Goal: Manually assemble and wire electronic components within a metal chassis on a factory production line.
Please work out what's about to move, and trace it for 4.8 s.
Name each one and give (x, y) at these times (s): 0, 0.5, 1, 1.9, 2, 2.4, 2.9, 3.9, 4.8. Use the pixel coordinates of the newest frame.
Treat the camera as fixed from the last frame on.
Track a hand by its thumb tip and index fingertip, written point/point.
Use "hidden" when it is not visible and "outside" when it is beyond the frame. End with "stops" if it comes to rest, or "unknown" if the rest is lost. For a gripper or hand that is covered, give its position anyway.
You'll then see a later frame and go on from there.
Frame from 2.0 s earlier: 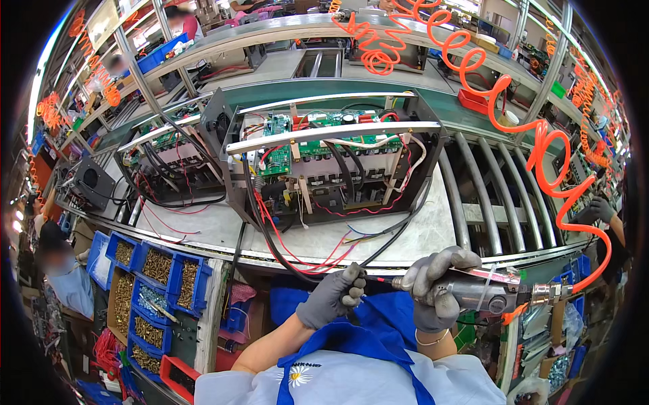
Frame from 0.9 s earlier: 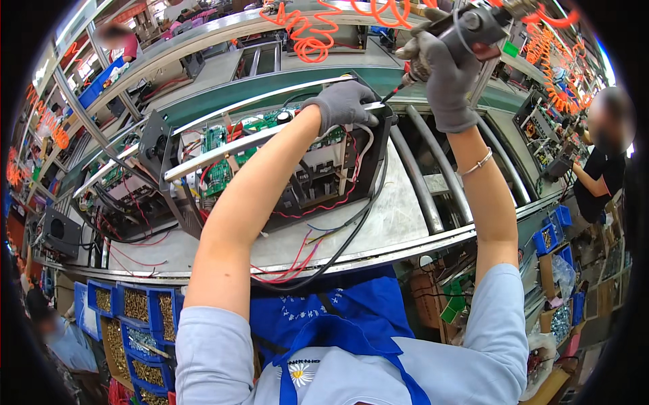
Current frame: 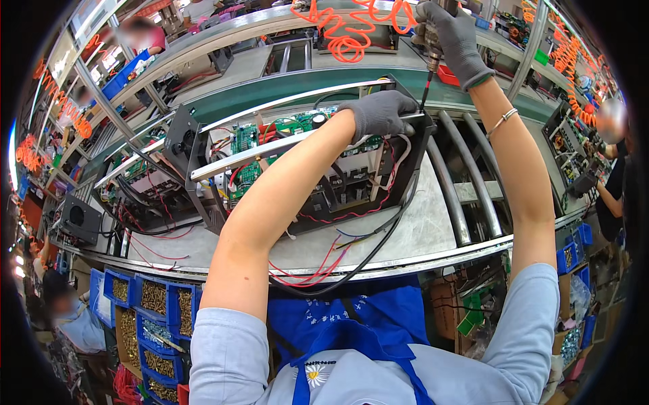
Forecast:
pneumatic screwdriver with orange coiled hose: (438, 22) (440, 11) (513, 47) (458, 328) (456, 324) (452, 329) (454, 330) (499, 332) (335, 248)
left hand: (413, 137)/(418, 119) (417, 140)/(420, 121) (364, 208)/(376, 196) (310, 280)/(336, 281) (313, 279)/(334, 275) (319, 285)/(336, 279) (315, 277)/(332, 279) (297, 116)/(285, 101) (231, 176)/(241, 171)
right hand: (427, 10)/(424, 15) (422, 13)/(417, 16) (486, 38)/(458, 24) (430, 344)/(447, 278) (427, 342)/(444, 277) (420, 350)/(439, 281) (424, 349)/(441, 284) (500, 340)/(538, 295) (341, 239)/(311, 131)

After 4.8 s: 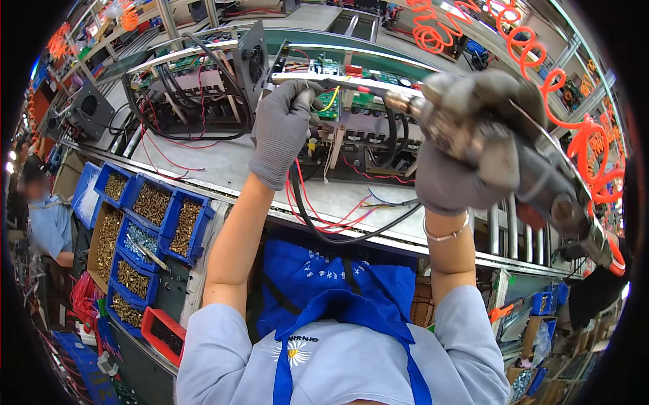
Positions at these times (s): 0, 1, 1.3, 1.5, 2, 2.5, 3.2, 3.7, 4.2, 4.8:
pneumatic screwdriver with orange coiled hose: (492, 152) (388, 27) (367, 5) (323, 4) (289, 19) (283, 22) (284, 25) (277, 32) (287, 22) (274, 26)
left hand: (309, 91)/(318, 92) (285, 84)/(279, 90) (286, 88)/(276, 82) (294, 77)/(286, 63) (297, 75)/(293, 70) stops
right hand: (493, 148)/(518, 75) (345, 7)/outside outside outside outside outside outside outside outside outside

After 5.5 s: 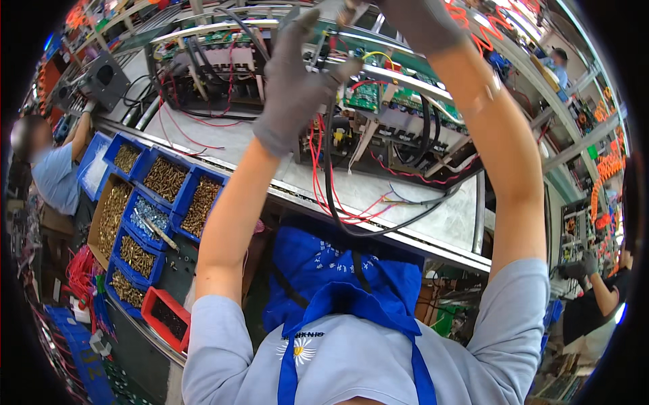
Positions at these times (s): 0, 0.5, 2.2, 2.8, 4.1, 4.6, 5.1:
pneumatic screwdriver with orange coiled hose: (352, 8) (396, 261) (444, 281) (435, 278) (430, 279) (420, 270) (435, 281)
left hand: (364, 65)/(332, 22) (367, 234)/(375, 226) (138, 219)/(132, 210) (128, 214)/(127, 211) (269, 73)/(258, 44) (176, 112)/(173, 107) (156, 182)/(153, 179)
right hand: outside (402, 234)/(368, 245) (456, 282)/(428, 264) (446, 267)/(425, 262) (445, 275)/(422, 273) (436, 268)/(408, 261) (448, 277)/(424, 264)

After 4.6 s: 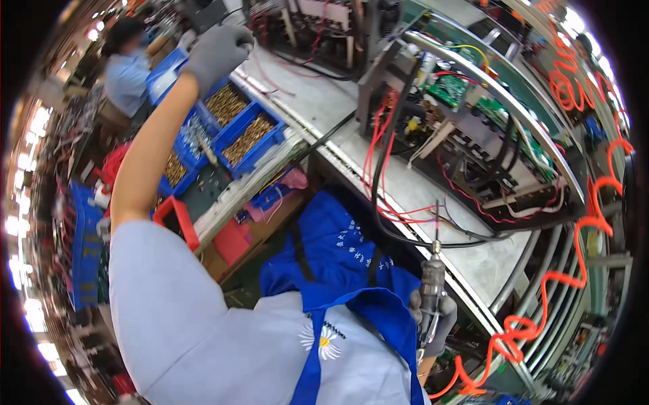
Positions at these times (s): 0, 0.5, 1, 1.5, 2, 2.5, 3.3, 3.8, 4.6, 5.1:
pneumatic screwdriver with orange coiled hose: (430, 294) (439, 313) (436, 309) (435, 310) (440, 310) (451, 318) (518, 294) (544, 278) (542, 289) (541, 291)
small brass screw: hidden hidden hidden hidden (457, 182) (503, 182) (567, 182) (576, 191) hidden hidden
left hand: (245, 50)/(244, 45) (215, 112)/(214, 108) (219, 109)/(217, 106) (222, 77)/(220, 76) (451, 169)/(458, 183) (477, 181)/(478, 190) (556, 173)/(560, 181) (517, 169)/(516, 182) (200, 136)/(198, 125) (190, 125)/(191, 122)
right hand: (446, 299)/(424, 279) (453, 315)/(437, 290) (450, 315)/(431, 284) (455, 323)/(428, 283) (432, 339)/(437, 274) (452, 345)/(444, 285) (531, 295)/(523, 259) (567, 285)/(557, 254) (563, 284)/(556, 297) (564, 282)/(556, 296)

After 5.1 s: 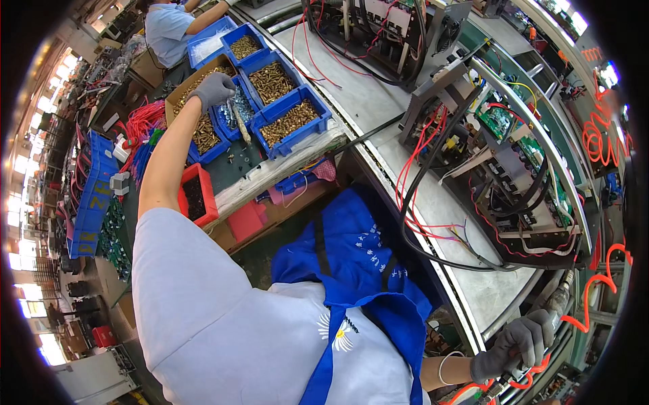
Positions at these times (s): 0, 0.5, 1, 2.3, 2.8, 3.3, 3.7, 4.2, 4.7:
pneumatic screwdriver with orange coiled hose: (537, 329) (539, 325) (542, 315) (537, 321) (538, 323) (524, 318) (500, 264) (499, 253) (495, 243)
small brass screw: hidden hidden hidden hidden hidden hidden (507, 99) (515, 120) (517, 120)
left hand: (232, 94)/(233, 91) (216, 88)/(220, 84) (310, 43)/(333, 40) (574, 207)/(576, 209) (578, 211)/(576, 214) (572, 111)/(574, 118) (534, 99)/(531, 101) (527, 111)/(530, 113) (524, 115)/(527, 117)
right hand: (558, 325)/(550, 336) (560, 325)/(550, 335) (552, 328)/(547, 334) (553, 329)/(552, 279) (554, 330)/(548, 278) (542, 334)/(530, 281) (526, 266)/(498, 242) (524, 252)/(498, 227) (524, 255)/(498, 202)

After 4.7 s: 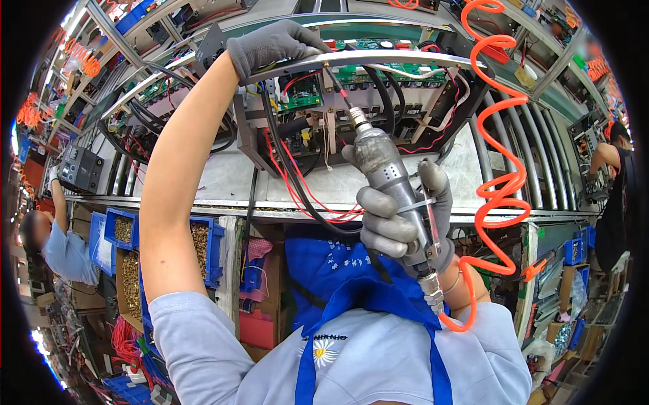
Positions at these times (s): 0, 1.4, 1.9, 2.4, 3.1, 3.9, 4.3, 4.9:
pneumatic screwdriver with orange coiled hose: (391, 184) (363, 188) (362, 188) (363, 189) (446, 238) (445, 250) (451, 253) (460, 288)
black metal chassis with circuit boards and wires: (355, 96) (355, 96) (355, 96) (355, 96) (355, 96) (363, 130) (386, 143) (379, 208)
left hand: (320, 59)/(328, 54) (316, 62)/(327, 50) (310, 61)/(321, 53) (299, 69)/(322, 58) (306, 12)/(308, 5) (356, 38)/(327, 43) (395, 72)/(353, 70) (435, 239)/(404, 208)
right hand: (427, 158)/(358, 157) (390, 162)/(350, 178) (389, 161)/(349, 181) (386, 160)/(350, 179) (474, 226)/(427, 218) (456, 228)/(426, 229) (462, 233)/(431, 235) (468, 252)/(445, 259)

